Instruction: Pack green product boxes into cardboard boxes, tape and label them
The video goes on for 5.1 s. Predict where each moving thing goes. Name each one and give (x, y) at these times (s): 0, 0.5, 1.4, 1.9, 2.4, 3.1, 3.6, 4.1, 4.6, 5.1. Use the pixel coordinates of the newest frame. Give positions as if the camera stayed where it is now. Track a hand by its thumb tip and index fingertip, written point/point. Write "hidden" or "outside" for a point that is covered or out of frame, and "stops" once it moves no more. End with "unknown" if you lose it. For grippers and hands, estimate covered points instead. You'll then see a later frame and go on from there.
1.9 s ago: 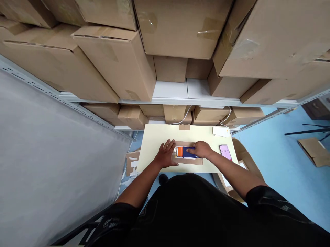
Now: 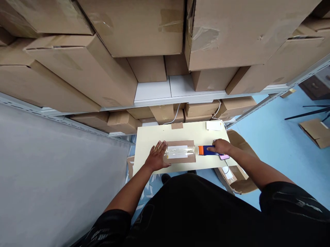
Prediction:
small cardboard box with white labels: (179, 152) (179, 152) (179, 152) (177, 150) (174, 146) stops
orange and blue tape dispenser: (207, 150) (203, 150) (201, 147) (202, 147) (202, 147) (202, 145) (197, 153) (193, 160) (195, 162) (205, 165)
right hand: (206, 149)/(214, 150) (199, 148)/(208, 148) (200, 152)/(201, 149) (192, 162)/(190, 150) (185, 143)/(185, 147) (202, 152)/(202, 150) (200, 161)/(198, 158) (195, 167)/(197, 163) (196, 164)/(199, 167) (204, 165)/(209, 169)

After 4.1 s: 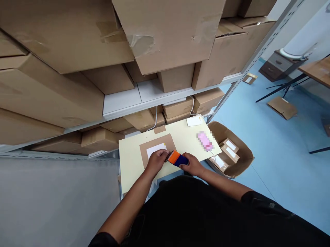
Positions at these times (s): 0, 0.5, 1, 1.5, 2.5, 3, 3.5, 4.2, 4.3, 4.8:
small cardboard box with white labels: (157, 151) (157, 151) (157, 151) (157, 151) (157, 151) (157, 151) (157, 151) (153, 157) (154, 156) (157, 151)
orange and blue tape dispenser: (177, 159) (179, 160) (190, 161) (187, 158) (190, 167) hidden hidden (181, 168) (181, 163) (177, 144)
left hand: (169, 150)/(171, 154) (170, 153)/(171, 157) (163, 144)/(164, 147) (159, 144)/(160, 146) (177, 142)/(177, 141) (174, 141)/(175, 140) (171, 138)/(172, 136) (138, 167)/(150, 159) (142, 168)/(152, 158) (162, 166)/(159, 152)
right hand: (181, 166)/(182, 161) (180, 162)/(185, 164) (189, 161)/(195, 164) (187, 158)/(194, 162) (191, 160)/(189, 169) unknown

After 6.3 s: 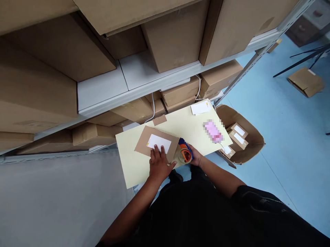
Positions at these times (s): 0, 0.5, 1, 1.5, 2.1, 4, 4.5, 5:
small cardboard box with white labels: (157, 143) (154, 145) (154, 145) (153, 145) (156, 146) (150, 147) (151, 148) (160, 148)
orange and blue tape dispenser: (185, 152) (178, 135) (187, 149) (182, 156) (178, 133) (177, 138) (180, 141) (182, 144)
left hand: (174, 161)/(162, 146) (165, 156)/(160, 141) (165, 156)/(160, 141) (167, 152)/(158, 140) (166, 165)/(160, 145) (163, 158)/(158, 141) (166, 157)/(159, 142) (170, 167)/(161, 147)
right hand: (186, 144)/(182, 149) (176, 127)/(175, 134) (185, 141)/(184, 148) (183, 148)/(178, 154) (175, 126)/(176, 132) (175, 130)/(176, 138) unknown

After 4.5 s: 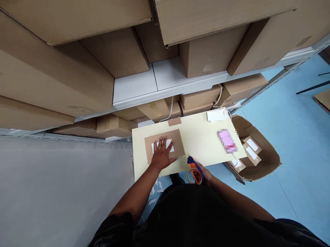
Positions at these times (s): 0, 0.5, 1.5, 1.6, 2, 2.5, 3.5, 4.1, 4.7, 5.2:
small cardboard box with white labels: (164, 146) (172, 147) (172, 148) (172, 148) (172, 149) (172, 149) (173, 150) (173, 151) (176, 151) (177, 150)
orange and blue tape dispenser: (192, 144) (194, 147) (204, 176) (203, 177) (201, 180) (200, 178) (206, 147) stops
left hand: (177, 158)/(173, 141) (180, 168)/(174, 147) (180, 168)/(176, 147) (181, 168)/(176, 147) (181, 169)/(177, 148) (181, 169)/(177, 148) (181, 170)/(177, 149) (175, 153)/(175, 144) (161, 143)/(159, 149) (152, 145)/(160, 150)

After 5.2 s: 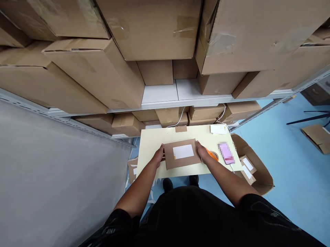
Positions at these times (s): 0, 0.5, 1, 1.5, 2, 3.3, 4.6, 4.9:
small cardboard box with white labels: (182, 153) (180, 144) (180, 149) stops
white adhesive label: (218, 128) (218, 128) (218, 128) (218, 128) (218, 128) (219, 126) (208, 129) (208, 129)
left hand: (162, 143)/(167, 150) (161, 145)/(163, 146) (160, 151)/(162, 152) (158, 148)/(158, 149) (204, 128)/(203, 129) (215, 123)/(214, 127) (205, 129)/(203, 131) (204, 129)/(202, 131)

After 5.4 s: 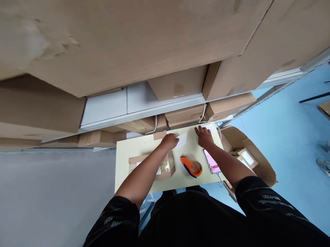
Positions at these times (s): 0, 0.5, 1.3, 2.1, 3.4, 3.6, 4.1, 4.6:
white adhesive label: (181, 140) (167, 146) (131, 191) (123, 205) (121, 202) (131, 195) (127, 188) (124, 187)
white label backing paper: hidden hidden hidden hidden hidden (127, 202) (104, 216) (88, 210)
left hand: (177, 140)/(176, 142) (164, 148)/(163, 150) (108, 191)/(115, 191) (92, 210)/(102, 206) (116, 212)/(118, 216) (117, 216)/(119, 219) (98, 217)/(99, 221) (85, 205)/(84, 206)
right hand: (200, 138)/(196, 128) (180, 154)/(181, 143) (143, 189)/(147, 179) (138, 198)/(143, 186) (123, 197)/(126, 199) (126, 192)/(129, 193) (127, 180)/(131, 180) (125, 180)/(130, 180)

